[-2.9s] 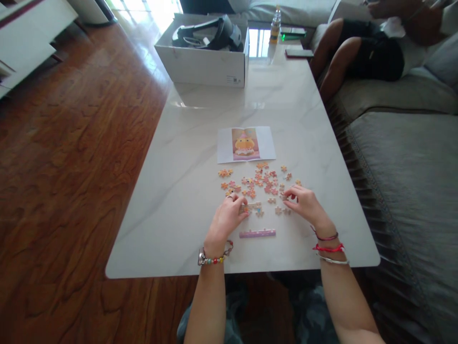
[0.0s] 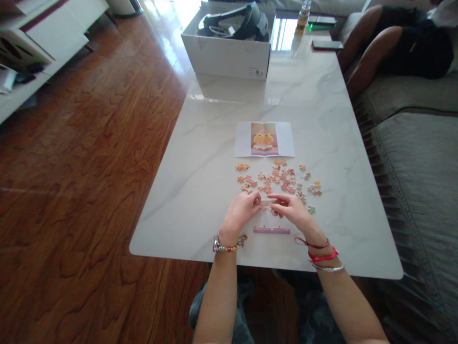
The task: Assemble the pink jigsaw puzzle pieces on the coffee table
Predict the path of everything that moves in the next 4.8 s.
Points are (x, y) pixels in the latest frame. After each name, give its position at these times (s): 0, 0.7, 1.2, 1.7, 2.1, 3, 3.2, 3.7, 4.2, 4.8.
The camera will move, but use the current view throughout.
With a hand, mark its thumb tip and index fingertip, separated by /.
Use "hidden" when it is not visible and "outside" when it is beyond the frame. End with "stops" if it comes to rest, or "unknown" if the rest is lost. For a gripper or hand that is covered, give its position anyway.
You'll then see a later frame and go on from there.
small pastel jigsaw piece: (268, 206) (270, 205) (268, 209) (266, 209) (288, 200) stops
left hand: (260, 207)/(260, 204) (260, 207)/(260, 204) (260, 207)/(260, 204) (261, 207)/(260, 203) (260, 207)/(260, 203) (262, 199)/(264, 197) (270, 200)/(270, 197) (275, 199)/(275, 199) (302, 202)/(299, 201) (261, 187)/(258, 186)
right hand: (271, 207)/(267, 202) (273, 205)/(269, 204) (272, 208)/(269, 209) (270, 213)/(268, 211) (294, 205)/(288, 205) (329, 192)/(325, 191) (315, 208)/(312, 205) (309, 214)/(306, 214) (303, 200)/(300, 199) (312, 190)/(310, 188)

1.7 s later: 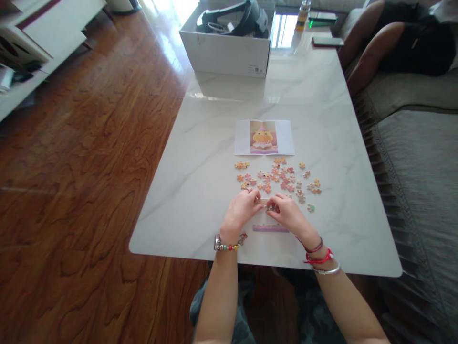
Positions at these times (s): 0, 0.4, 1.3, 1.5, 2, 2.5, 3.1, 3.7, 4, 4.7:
small pastel jigsaw piece: (266, 207) (288, 198) (288, 196) (288, 196) (288, 196) (288, 196) (288, 196) (288, 196) hidden hidden
left hand: (261, 205)/(261, 202) (260, 205)/(260, 202) (263, 197)/(264, 195) (270, 198)/(270, 196) (275, 197)/(276, 197) (302, 200)/(300, 199) (262, 185)/(259, 184) (255, 191)/(253, 189) (253, 194)/(255, 195) (254, 198)/(262, 200)
right hand: (271, 211)/(268, 209) (294, 203)/(289, 203) (330, 190)/(325, 189) (316, 206)/(312, 203) (309, 212)/(306, 212) (303, 198)/(301, 197) (313, 188)/(310, 186) (312, 188)/(311, 184) (281, 208)/(276, 197) (274, 208)/(268, 207)

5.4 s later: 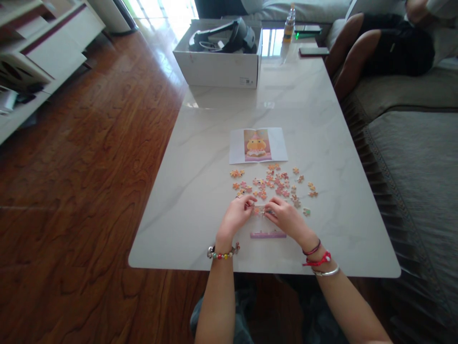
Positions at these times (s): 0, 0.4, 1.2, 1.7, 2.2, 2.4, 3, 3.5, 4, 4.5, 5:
small pastel jigsaw piece: hidden hidden (283, 203) (263, 211) (261, 209) (261, 210) (261, 210) (260, 211) (261, 210) (263, 210) (289, 212)
left hand: (251, 208)/(258, 203) (253, 205)/(255, 202) (262, 217)/(263, 213) (263, 217)/(259, 210) (258, 212)/(255, 210) (258, 212)/(254, 210) (259, 212)/(255, 211) (259, 212)/(255, 210) (259, 210)/(255, 209) (261, 211)/(254, 209) (257, 211)/(254, 209)
right hand: (268, 213)/(266, 212) (266, 216)/(265, 216) (290, 204)/(287, 204) (265, 216)/(262, 217) (266, 210)/(262, 211) (265, 210)/(261, 211) (263, 213)/(263, 218) (263, 215)/(259, 216) (265, 215)/(261, 216) (265, 216)/(262, 217) (292, 211)/(290, 215)

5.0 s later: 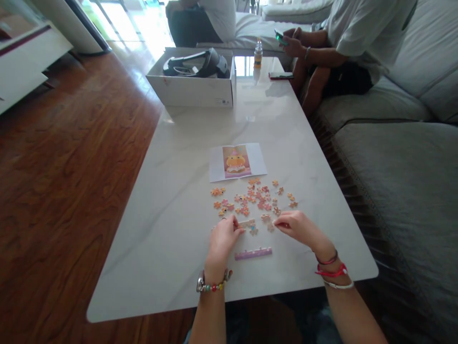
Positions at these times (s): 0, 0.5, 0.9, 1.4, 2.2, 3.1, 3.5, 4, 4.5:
left hand: (240, 231)/(237, 229) (244, 223)/(242, 221) (258, 223)/(260, 217) (262, 222)/(263, 219) (240, 223)/(241, 224) (236, 217)/(238, 218) (240, 215)/(241, 216) (238, 214)/(239, 216) (239, 210)/(239, 214)
right hand: (274, 226)/(273, 231) (269, 221)/(268, 219) (281, 216)/(280, 216) (274, 218)/(270, 213) (254, 230)/(247, 227) (292, 208)/(291, 210) (291, 210)/(289, 211) (292, 198)/(289, 194) (282, 197)/(280, 190)

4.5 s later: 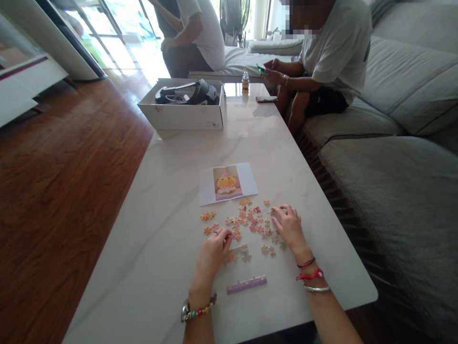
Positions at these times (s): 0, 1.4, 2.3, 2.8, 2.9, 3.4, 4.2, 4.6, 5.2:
small pink jigsaw piece: (273, 211) (237, 257) (238, 260) (239, 259) (240, 259) (279, 226) hidden hidden hidden
left hand: (232, 237)/(232, 241) (239, 256)/(241, 253) (230, 259)/(232, 257) (229, 258)/(232, 258) (230, 258)/(231, 258) (230, 257)/(231, 256) (230, 251)/(231, 254) stops
right hand: (275, 218)/(273, 211) (240, 263)/(238, 258) (245, 261)/(238, 261) (246, 255)/(239, 246) (246, 255)/(239, 246) (280, 227)/(279, 223) (289, 227)/(287, 228) (289, 227)/(287, 230) (257, 252)/(250, 248)

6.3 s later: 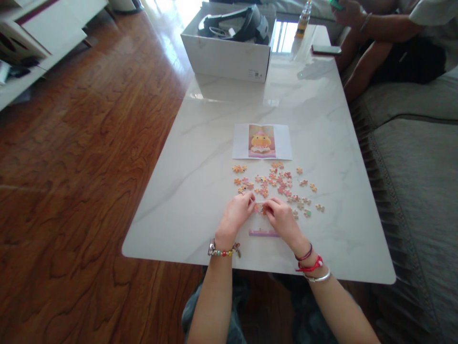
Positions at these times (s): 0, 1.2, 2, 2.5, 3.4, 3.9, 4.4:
left hand: (253, 203)/(255, 203) (254, 200)/(255, 203) (285, 200)/(283, 199) (289, 202)/(290, 198) (291, 202)/(291, 200) (290, 192)/(287, 191) (271, 146)/(266, 143)
right hand: (267, 210)/(262, 211) (263, 214)/(259, 213) (308, 202)/(307, 199) (309, 203)/(308, 199) (302, 205)/(301, 203) (308, 193)/(306, 193) (311, 149)/(303, 147)

